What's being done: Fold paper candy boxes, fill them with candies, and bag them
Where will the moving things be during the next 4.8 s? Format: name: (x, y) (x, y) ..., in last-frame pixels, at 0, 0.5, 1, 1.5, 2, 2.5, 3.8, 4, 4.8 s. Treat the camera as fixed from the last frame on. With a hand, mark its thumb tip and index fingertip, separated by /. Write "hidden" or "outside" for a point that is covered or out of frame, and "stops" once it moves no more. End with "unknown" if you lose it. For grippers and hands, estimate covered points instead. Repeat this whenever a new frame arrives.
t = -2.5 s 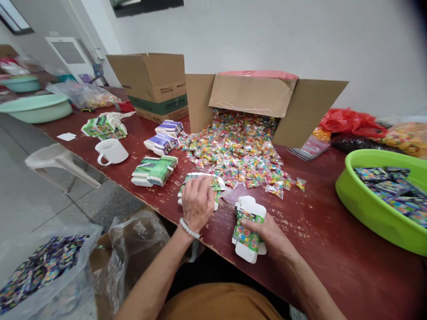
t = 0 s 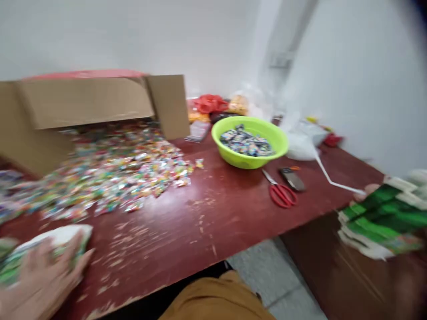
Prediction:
small bunch of flat green box blanks: hidden outside (272, 222) (94, 271) (105, 268) (112, 259) (30, 300) stops
fanned stack of flat green box blanks: hidden hidden (55, 259) (21, 279) stops
green paper candy box: hidden hidden hidden hidden hidden (135, 256) (102, 306) (112, 290) (126, 311)

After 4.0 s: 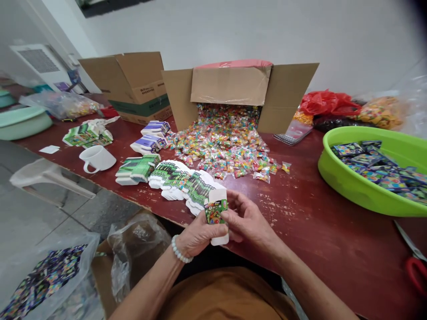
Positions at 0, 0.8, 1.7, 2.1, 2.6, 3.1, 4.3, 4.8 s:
green paper candy box: (217, 217) (220, 236) (228, 214) (226, 217) (224, 228) (222, 231) (220, 262) (204, 230)
small clear candy packet: hidden hidden hidden hidden hidden hidden (266, 173) (243, 194)
left hand: (229, 228)/(235, 220) (229, 232)/(234, 247) (229, 215)/(226, 205) (224, 213)/(218, 198) (226, 210)/(220, 208) (221, 204)/(234, 223) (220, 256)/(219, 247) (212, 233)/(214, 221)
right hand: (223, 213)/(224, 195) (233, 229)/(232, 229) (233, 207)/(233, 214) (232, 207)/(233, 197) (229, 208)/(230, 205) (229, 211)/(230, 214) (261, 177)/(261, 175) (246, 196)/(244, 193)

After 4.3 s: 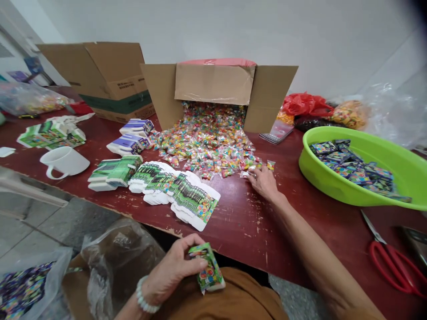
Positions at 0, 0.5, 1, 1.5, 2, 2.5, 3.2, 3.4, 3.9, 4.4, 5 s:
green paper candy box: (207, 268) (190, 236) (204, 231) (203, 232) (204, 238) (206, 241) (171, 257) (160, 262) (130, 276) stops
green paper candy box: hidden hidden hidden hidden hidden hidden (196, 216) (196, 216) (204, 210) (205, 211) (194, 243)
small clear candy packet: (252, 173) (229, 196) (204, 215) hidden hidden hidden hidden hidden hidden hidden hidden
left hand: (206, 263)/(205, 253) (197, 239)/(200, 226) (213, 234)/(213, 215) (200, 211)/(213, 211) (197, 207)/(215, 206) (198, 209)/(222, 216) unknown
right hand: (248, 177)/(248, 175) (232, 198)/(230, 195) (213, 214)/(211, 206) (211, 213)/(207, 210) (207, 225)/(204, 227) (206, 220)/(207, 225) (223, 212)/(225, 196) (212, 206)/(216, 193) (208, 210)/(219, 195) (209, 210)/(216, 200) (209, 217)/(212, 219)

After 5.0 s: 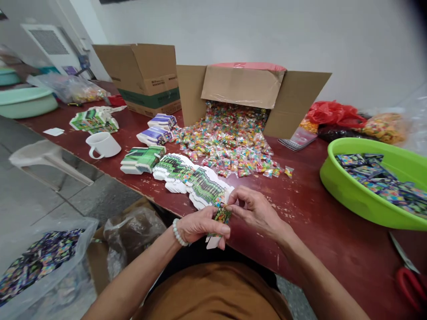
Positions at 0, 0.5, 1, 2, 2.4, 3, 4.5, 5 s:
green paper candy box: (220, 222) (220, 214) (226, 203) (224, 216) (225, 220) (228, 219) (220, 223) (214, 230)
left hand: (229, 230)/(230, 235) (230, 228)/(229, 225) (225, 210)/(218, 194) (220, 200)/(218, 196) (220, 196)/(231, 214) (225, 201)/(230, 195) (215, 202)/(229, 209) (213, 201)/(229, 205)
right hand: (229, 206)/(231, 208) (226, 209)/(229, 191) (227, 201)/(220, 194) (229, 200)/(226, 201) (225, 203)/(226, 203) (230, 206)/(229, 211) (237, 198)/(233, 191) (223, 216)/(216, 216)

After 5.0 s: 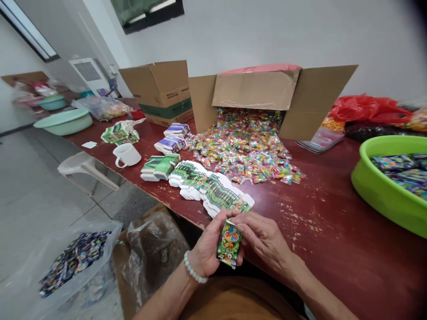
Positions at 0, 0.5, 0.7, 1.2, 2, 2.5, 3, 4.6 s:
green paper candy box: (230, 244) (229, 237) (224, 236) (158, 257) hidden hidden hidden hidden
green paper candy box: hidden hidden hidden (235, 210) (241, 234) (239, 233) (238, 242) (241, 236)
left hand: (228, 210)/(245, 214) (232, 211)/(243, 208) (222, 211)/(230, 204) (151, 224)/(149, 218) (252, 247)/(263, 248) (247, 244)/(261, 248) (256, 251)/(256, 257) (246, 220)/(240, 206)
right hand: (239, 227)/(232, 227) (233, 229)/(232, 224) (224, 252)/(227, 219) (246, 207)/(252, 194) (252, 208)/(250, 208) (251, 223)/(251, 207) (259, 238)/(257, 238) (251, 217)/(252, 218)

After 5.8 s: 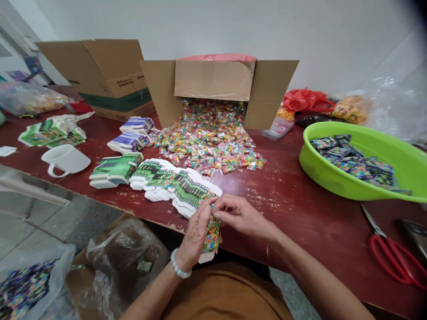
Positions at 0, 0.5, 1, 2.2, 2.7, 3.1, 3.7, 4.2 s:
green paper candy box: (210, 236) (186, 281) (210, 232) (206, 235) (205, 234) (206, 234) (196, 231) (130, 248)
small clear candy packet: (259, 164) (256, 167) (228, 200) hidden hidden hidden hidden hidden
left hand: (210, 207)/(218, 200) (183, 271)/(189, 254) (217, 231)/(216, 221) (202, 203)/(219, 205) (204, 206)/(215, 200) (203, 210)/(215, 201) (192, 204)/(203, 199) (126, 239)/(130, 233)
right hand: (217, 209)/(214, 213) (254, 172)/(255, 164) (231, 196)/(232, 187) (214, 216)/(207, 218) (210, 213)/(214, 215) (210, 215)/(214, 219) (194, 255)/(191, 212) (208, 207)/(217, 184)

